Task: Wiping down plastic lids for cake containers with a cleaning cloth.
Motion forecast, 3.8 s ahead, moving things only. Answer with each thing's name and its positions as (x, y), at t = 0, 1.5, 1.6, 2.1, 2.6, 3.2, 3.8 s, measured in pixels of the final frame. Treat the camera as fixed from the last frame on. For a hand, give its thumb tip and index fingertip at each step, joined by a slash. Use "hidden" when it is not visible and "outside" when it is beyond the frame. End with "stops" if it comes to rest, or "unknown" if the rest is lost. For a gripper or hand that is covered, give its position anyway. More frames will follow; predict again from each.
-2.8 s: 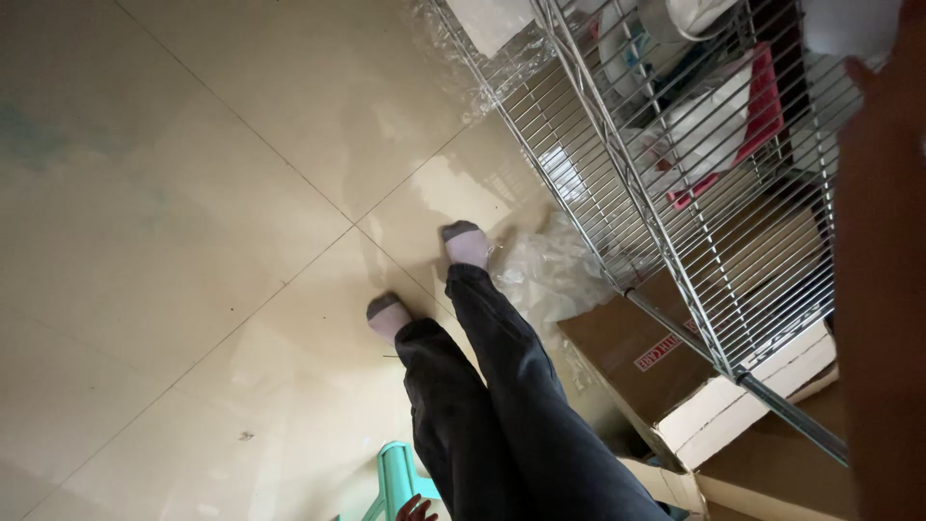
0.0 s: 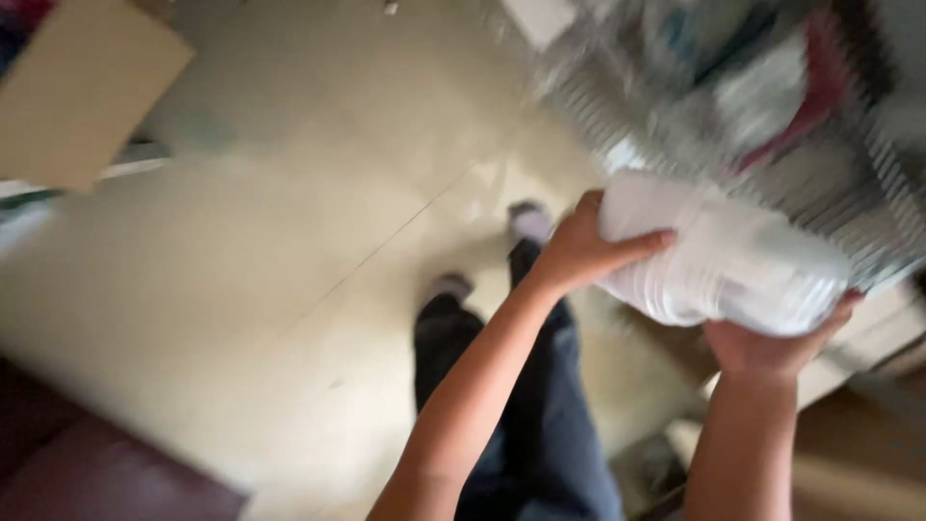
stack of pale lavender container bases: (658, 243) (584, 351) (597, 373) (636, 454) (692, 479) (723, 460) (747, 462)
stack of clear round dome lids: (781, 278) (619, 383) (635, 411) (697, 509) outside outside (814, 516)
left hand: (667, 242)/(617, 202) (615, 353)/(623, 361) (632, 375)/(636, 383) (690, 465)/(681, 469) (771, 497)/(750, 503) (795, 494)/(778, 488) (781, 474)/(769, 459)

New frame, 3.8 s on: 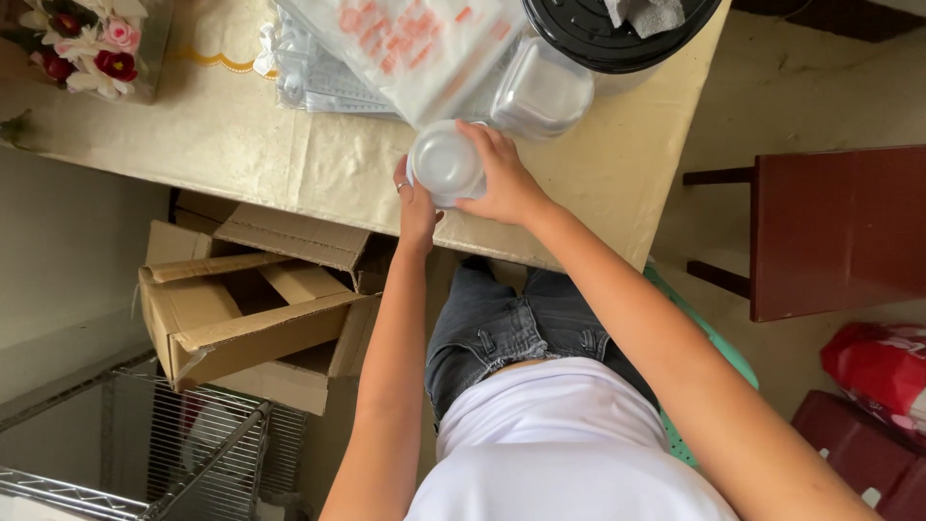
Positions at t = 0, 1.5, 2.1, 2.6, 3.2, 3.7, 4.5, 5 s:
stack of pale lavender container bases: (434, 188) (515, 138) (515, 138) (515, 138) (515, 138) (515, 138) (513, 150) (484, 109)
stack of clear round dome lids: (446, 159) (516, 131) (516, 131) (516, 131) (516, 131) (516, 131) (491, 130) (438, 88)
stack of clear squarish lids: (543, 91) (543, 91) (543, 91) (543, 91) (543, 91) (543, 91) (563, 53) (550, 31)
pack of piping bags with red print: (405, 43) (405, 43) (405, 43) (405, 43) (405, 43) (405, 43) (405, 43) outside
pile of silvery flat plastic packets: (318, 80) (318, 80) (318, 80) (318, 80) (318, 80) (318, 80) (318, 80) (362, 49)
mint green plastic stool: (716, 362) (797, 372) (701, 310) (721, 241) (655, 258) (602, 272) stops
left hand: (418, 169)/(405, 157) (640, 251)/(629, 245) (641, 239)/(594, 199) (671, 245)/(620, 209) (682, 248)/(634, 208) (638, 237)/(594, 211) (538, 143)/(464, 168) (488, 124)/(417, 129)
right hand: (461, 200)/(462, 122) (728, 311)/(717, 308) (697, 327)/(694, 316) (708, 265)/(707, 266) (729, 219)/(721, 236) (763, 174)/(732, 186) (585, 92)/(608, 48) (563, 68)/(587, 30)

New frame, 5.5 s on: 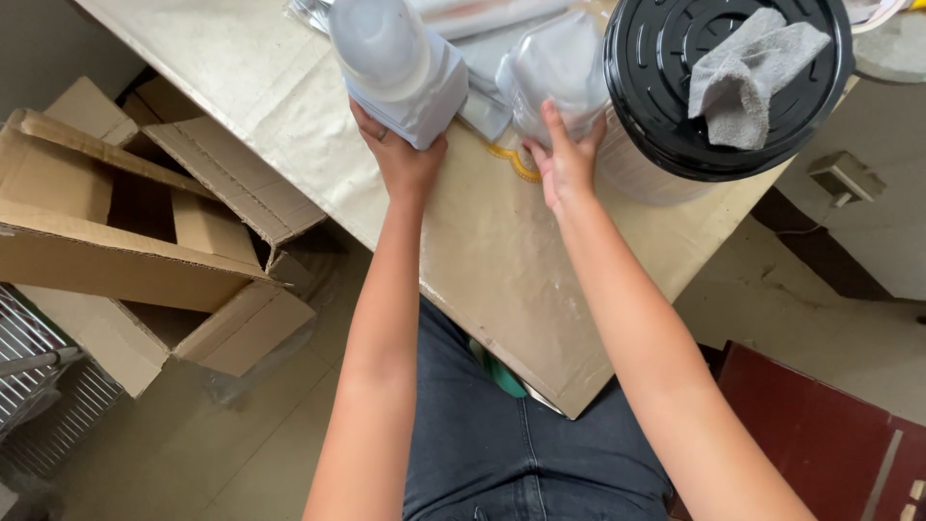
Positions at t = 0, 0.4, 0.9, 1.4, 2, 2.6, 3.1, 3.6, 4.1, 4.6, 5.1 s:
stack of pale lavender container bases: (415, 101) (405, 119) (388, 111) (418, 125) stops
stack of clear round dome lids: (378, 41) (362, 70) (390, 6) (390, 6) outside (374, 60) (379, 60) (369, 40) stops
stack of clear squarish lids: (556, 75) (557, 62) (553, 51) (574, 62) stops
pack of piping bags with red print: (485, 12) (459, 10) outside stops
left hand: (442, 134)/(361, 90) (427, 151)/(340, 113) (438, 163)/(340, 132) (401, 116)/(314, 71) (488, 40)/outside (419, 104)/(338, 29) (428, 102)/(328, 32) (393, 140)/(294, 135) (382, 120)/(349, 141) (365, 123)/(332, 142) (504, 321)/(476, 282)
right hand: (549, 109)/(603, 101) (550, 90)/(610, 90) (550, 83)/(602, 97) (512, 236)/(549, 206) (507, 232)/(548, 201) (503, 232)/(544, 203) (503, 232)/(542, 203) (501, 228)/(541, 198) (500, 223)/(541, 193) (498, 223)/(538, 194) (536, 222)/(554, 198)

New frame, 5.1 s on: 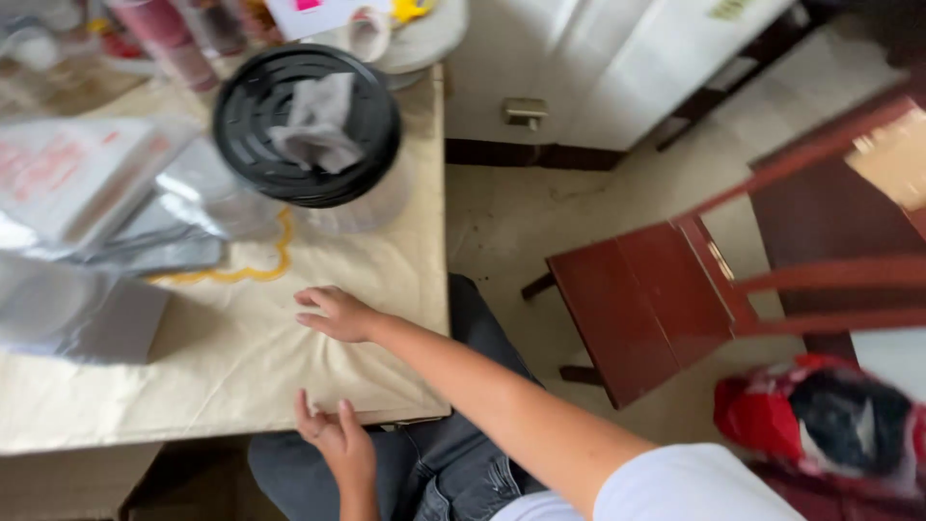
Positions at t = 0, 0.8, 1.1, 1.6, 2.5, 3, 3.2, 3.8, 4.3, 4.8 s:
round black plastic lid: (307, 122) (307, 122) (307, 122) (307, 122) (307, 122) (307, 122) (307, 122) (307, 122) (302, 128) (315, 104)
grey cleaning cloth: (318, 123) (318, 123) (318, 123) (318, 123) (318, 123) (318, 123) (318, 123) (318, 123) (301, 130) (330, 96)
left hand: (337, 404)/(291, 396) (389, 416)/(361, 378) (400, 422)/(376, 390) (413, 417)/(373, 387) (379, 398)/(347, 375) (401, 392)/(354, 381) (409, 394)/(353, 384) (421, 398)/(364, 381) stops
right hand: (306, 313)/(310, 285) (374, 395)/(345, 402) (395, 374)/(354, 407) (445, 332)/(402, 338) (410, 379)/(377, 392) (407, 379)/(396, 383) (412, 342)/(405, 335) (288, 220)/(262, 162) (312, 214)/(296, 176) (338, 151)/(336, 141)

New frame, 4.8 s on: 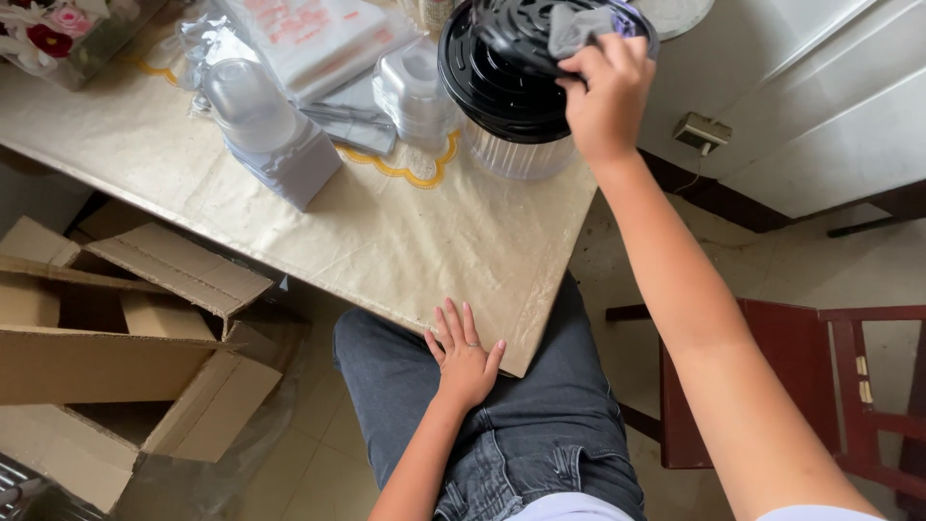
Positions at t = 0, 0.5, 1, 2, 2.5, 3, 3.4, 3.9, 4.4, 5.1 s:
round black plastic lid: (561, 32) (477, 225) (444, 277) stops
grey cleaning cloth: (579, 29) (503, 260) (486, 330) (457, 318) (451, 320) (445, 322) (414, 327) (453, 307) (434, 310) (478, 305)
left hand: (502, 343)/(461, 304) (416, 322)/(371, 306) (454, 323)/(470, 301) (460, 340)/(455, 323) (453, 343)/(449, 322) (453, 342)/(441, 312) (433, 330)/(427, 308) (402, 326)/(399, 311) (343, 388)/(335, 398) (324, 316)/(317, 316)
right hand: (557, 84)/(564, 72) (500, 309)/(506, 309) (484, 343)/(494, 308) outside/(470, 518) (462, 454)/(388, 423) unknown

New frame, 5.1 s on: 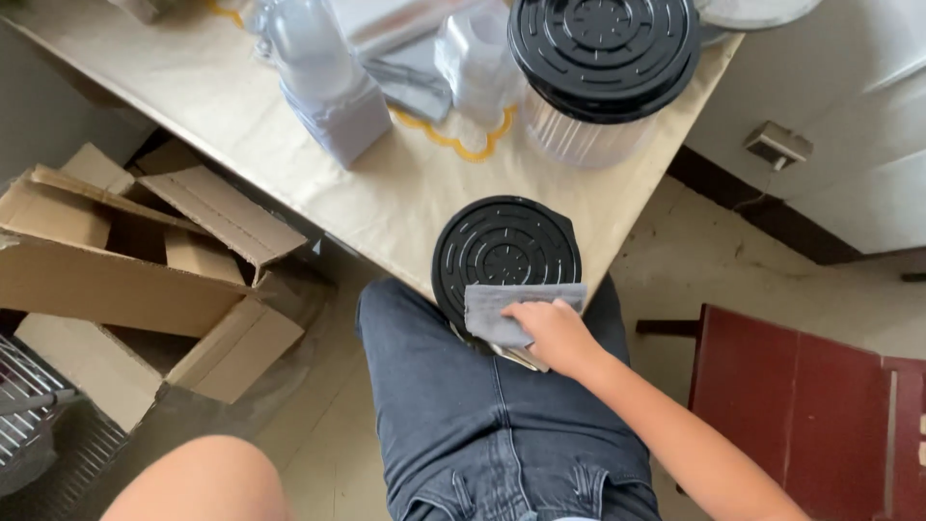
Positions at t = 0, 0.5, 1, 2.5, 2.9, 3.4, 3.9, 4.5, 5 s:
round black plastic lid: (506, 265) (506, 265) (506, 265) (506, 265) (488, 271) (480, 270) (487, 277) (485, 278) (495, 273)
grey cleaning cloth: (514, 308) (499, 300) (570, 291) (578, 286) (539, 272) (533, 262) (477, 224) (522, 217) (433, 246)
left hand: (367, 292)/(361, 291) (376, 298)/(365, 279) (421, 307)/(417, 286) (446, 317)/(427, 295) (446, 325)/(432, 304) (464, 340)/(415, 294) (465, 343)/(421, 296) (464, 341)/(418, 294) (466, 344)/(426, 302)
right hand: (527, 343)/(504, 320) (538, 310)/(527, 297) (623, 273)/(589, 264) (640, 283)/(609, 271) (523, 329)/(519, 308) (521, 283)/(535, 252) (462, 256)/(461, 237) (480, 246)/(495, 218) (426, 300)/(419, 260)

